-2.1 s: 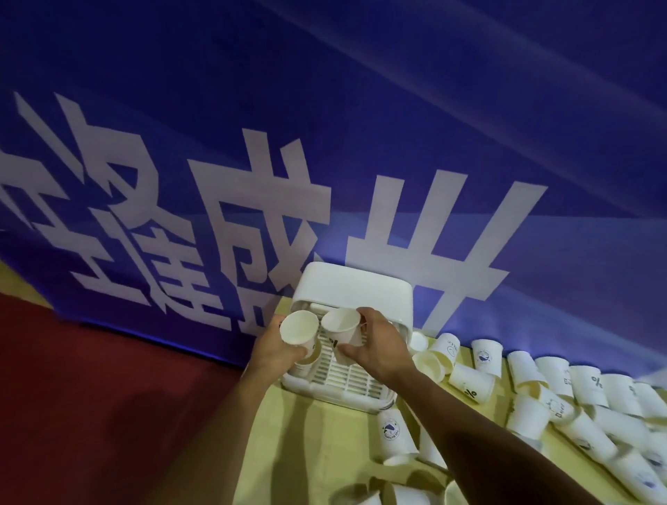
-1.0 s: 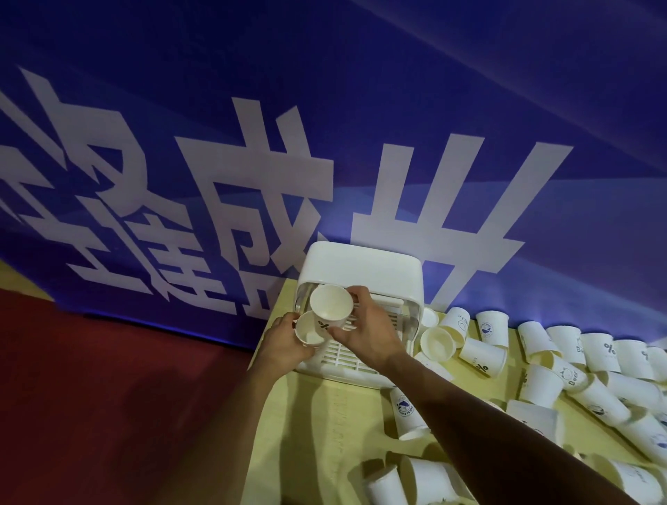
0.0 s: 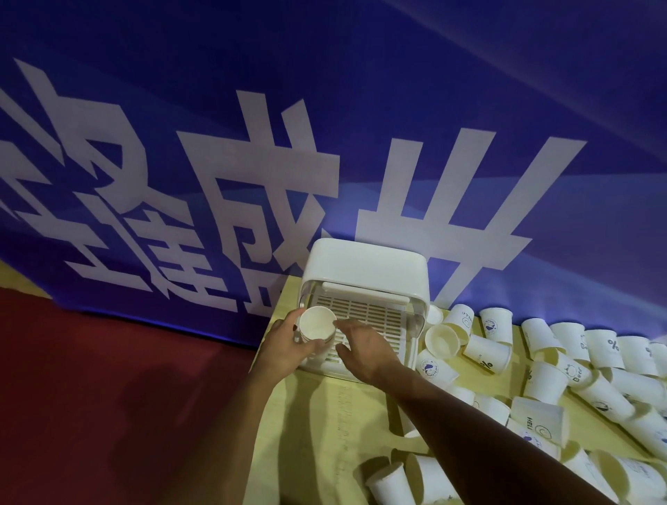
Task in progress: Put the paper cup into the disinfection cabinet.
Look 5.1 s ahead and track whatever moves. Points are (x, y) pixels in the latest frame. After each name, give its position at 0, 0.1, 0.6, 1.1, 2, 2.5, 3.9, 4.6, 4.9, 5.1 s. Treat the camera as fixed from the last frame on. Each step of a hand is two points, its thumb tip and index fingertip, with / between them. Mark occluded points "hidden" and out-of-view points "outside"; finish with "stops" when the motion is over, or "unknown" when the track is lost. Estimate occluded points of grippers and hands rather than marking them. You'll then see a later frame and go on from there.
left hand: (324, 341)/(304, 307) (323, 344)/(306, 310) (324, 346)/(307, 315) (325, 364)/(305, 333) (649, 434)/(608, 400) outside outside outside outside outside
right hand: (338, 341)/(335, 317) (340, 344)/(335, 320) (339, 350)/(337, 322) (373, 365)/(369, 332) outside outside outside outside outside outside

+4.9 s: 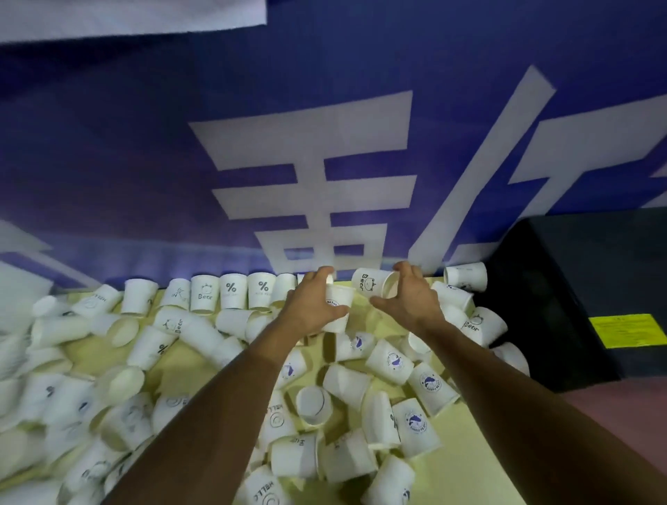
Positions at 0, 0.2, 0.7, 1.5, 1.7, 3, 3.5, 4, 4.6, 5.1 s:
white paper cup: (338, 307) (269, 331) (39, 379) outside outside outside hidden hidden hidden hidden
white paper cup with Beer bear print: (375, 282) (323, 304) (112, 351) outside outside outside outside outside stops
left hand: (348, 307)/(333, 269) (280, 332)/(262, 287) (43, 392)/(34, 351) outside outside outside outside outside outside (76, 399)/(92, 357)
right hand: (370, 299)/(394, 269) (305, 319)/(331, 280) (83, 382)/(107, 330) outside outside outside outside outside (8, 408)/(53, 360) (122, 410)/(162, 363)

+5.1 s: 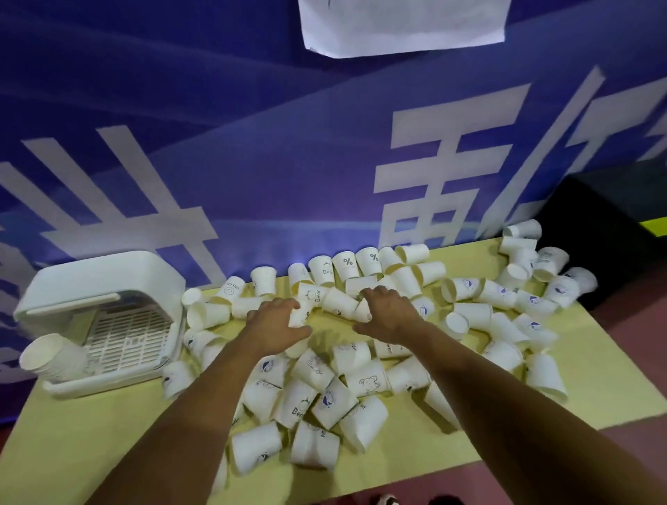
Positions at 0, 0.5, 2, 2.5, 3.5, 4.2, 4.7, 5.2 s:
white paper cup with cartoon animal: (513, 276) (513, 276) (501, 264) (481, 252) (471, 245) (330, 285) (236, 304) (88, 350)
white paper cup with blue logo: (523, 259) (523, 259) (507, 253) (503, 250) (498, 244) (365, 274) (271, 281) (113, 319)
left hand: (312, 327)/(300, 304) (442, 292)/(418, 275) (512, 272)/(503, 258) (488, 257)/(475, 242) (473, 258)/(456, 249) (338, 299)/(316, 279) (248, 309)/(223, 295) (98, 357)/(79, 335)
right hand: (354, 326)/(364, 295) (467, 287)/(467, 261) (506, 252)/(505, 239) (501, 247)/(499, 238) (495, 256)/(500, 234) (364, 290)/(375, 260) (273, 301)/(283, 256) (123, 343)/(129, 300)

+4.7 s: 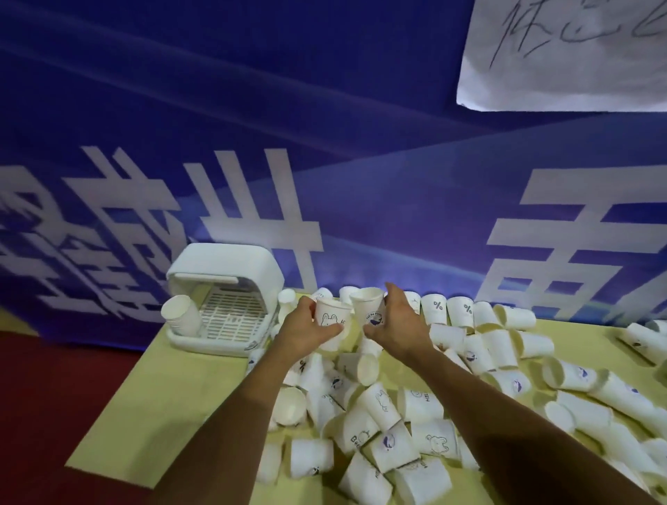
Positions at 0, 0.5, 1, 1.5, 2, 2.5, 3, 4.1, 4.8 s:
white paper cup with cartoon animal: (331, 318) (210, 318) (156, 304) (160, 292) (171, 305) hidden hidden hidden hidden
white paper cup with blue logo: (369, 307) (244, 301) (190, 292) (191, 281) (170, 271) (166, 301) (176, 306) stops
left hand: (342, 326)/(322, 306) (217, 327)/(208, 304) (163, 319)/(152, 297) (167, 304)/(155, 285) (168, 315)/(165, 291) (166, 317)/(166, 298) (165, 315)/(170, 296) (200, 319)/(198, 300) (370, 349)/(366, 326)
right hand: (366, 326)/(384, 286) (237, 322)/(250, 287) (177, 307)/(194, 277) (175, 297)/(196, 268) (152, 284)/(174, 259) (153, 315)/(173, 286) (167, 309)/(184, 293) (228, 323)/(244, 302) (417, 371)/(435, 346)

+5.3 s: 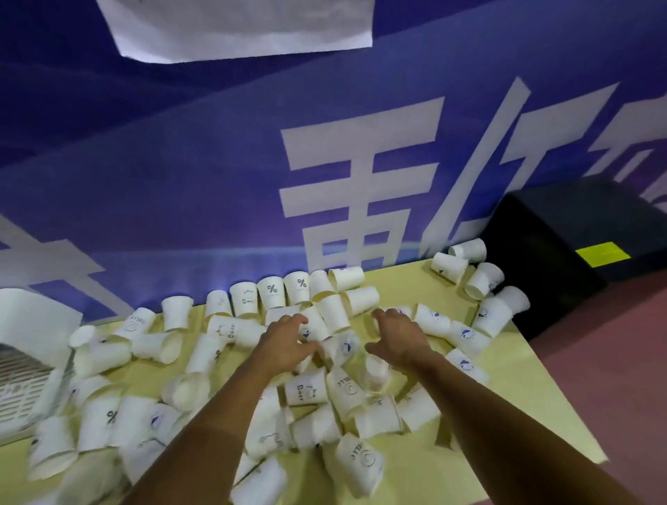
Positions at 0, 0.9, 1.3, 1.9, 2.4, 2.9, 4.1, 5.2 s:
white paper cup with blue logo: (398, 314) (398, 317) (395, 299) (288, 304) (112, 364) outside outside outside
white paper cup with blue logo: (432, 321) (420, 315) (428, 293) (336, 294) (168, 350) (15, 384) outside hidden
left hand: (319, 342)/(308, 322) (408, 324)/(396, 299) (401, 305)/(392, 284) (297, 315)/(277, 286) (107, 384)/(93, 351) outside outside outside
right hand: (364, 344)/(374, 317) (427, 326)/(424, 302) (432, 303)/(435, 283) (340, 313)/(341, 285) (175, 367)/(184, 328) (20, 407)/(40, 363) outside outside

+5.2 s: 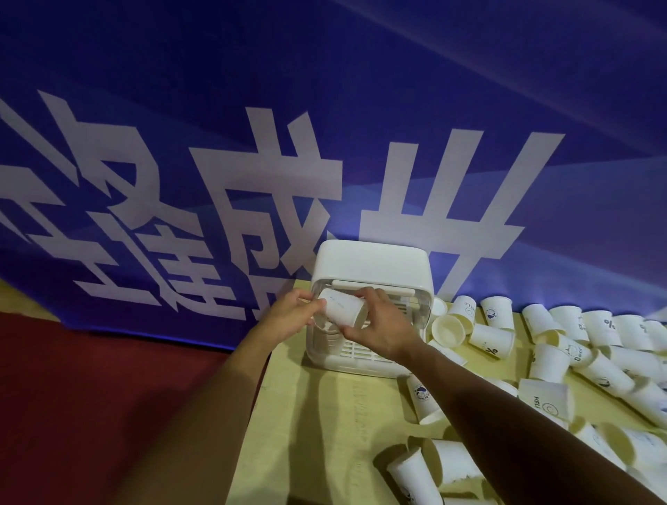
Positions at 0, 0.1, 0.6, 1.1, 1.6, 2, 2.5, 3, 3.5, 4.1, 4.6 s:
white paper cup with blue logo: (340, 308) (339, 311) (340, 310) (333, 317) (332, 319) (330, 320) (336, 298) stops
stack of white paper cups: (331, 335) (331, 335) (331, 335) (331, 335) (331, 335) (332, 340) (333, 319) (335, 310) stops
left hand: (325, 300)/(318, 297) (322, 304)/(315, 298) (319, 317)/(322, 311) (316, 311)/(319, 307) (317, 318)/(319, 309) (320, 326)/(318, 318) (314, 331)/(319, 323) (315, 326)/(321, 318) (361, 345)/(366, 337) (524, 409)/(519, 397) (528, 412)/(503, 380)
right hand: (340, 327)/(355, 293) (339, 329)/(354, 291) (324, 326)/(342, 289) (331, 329)/(345, 299) (331, 333)/(346, 302) (316, 338)/(339, 310) (326, 315)/(342, 304) (329, 310)/(338, 312) (375, 345)/(388, 327) (538, 409)/(540, 386) (569, 424)/(571, 387)

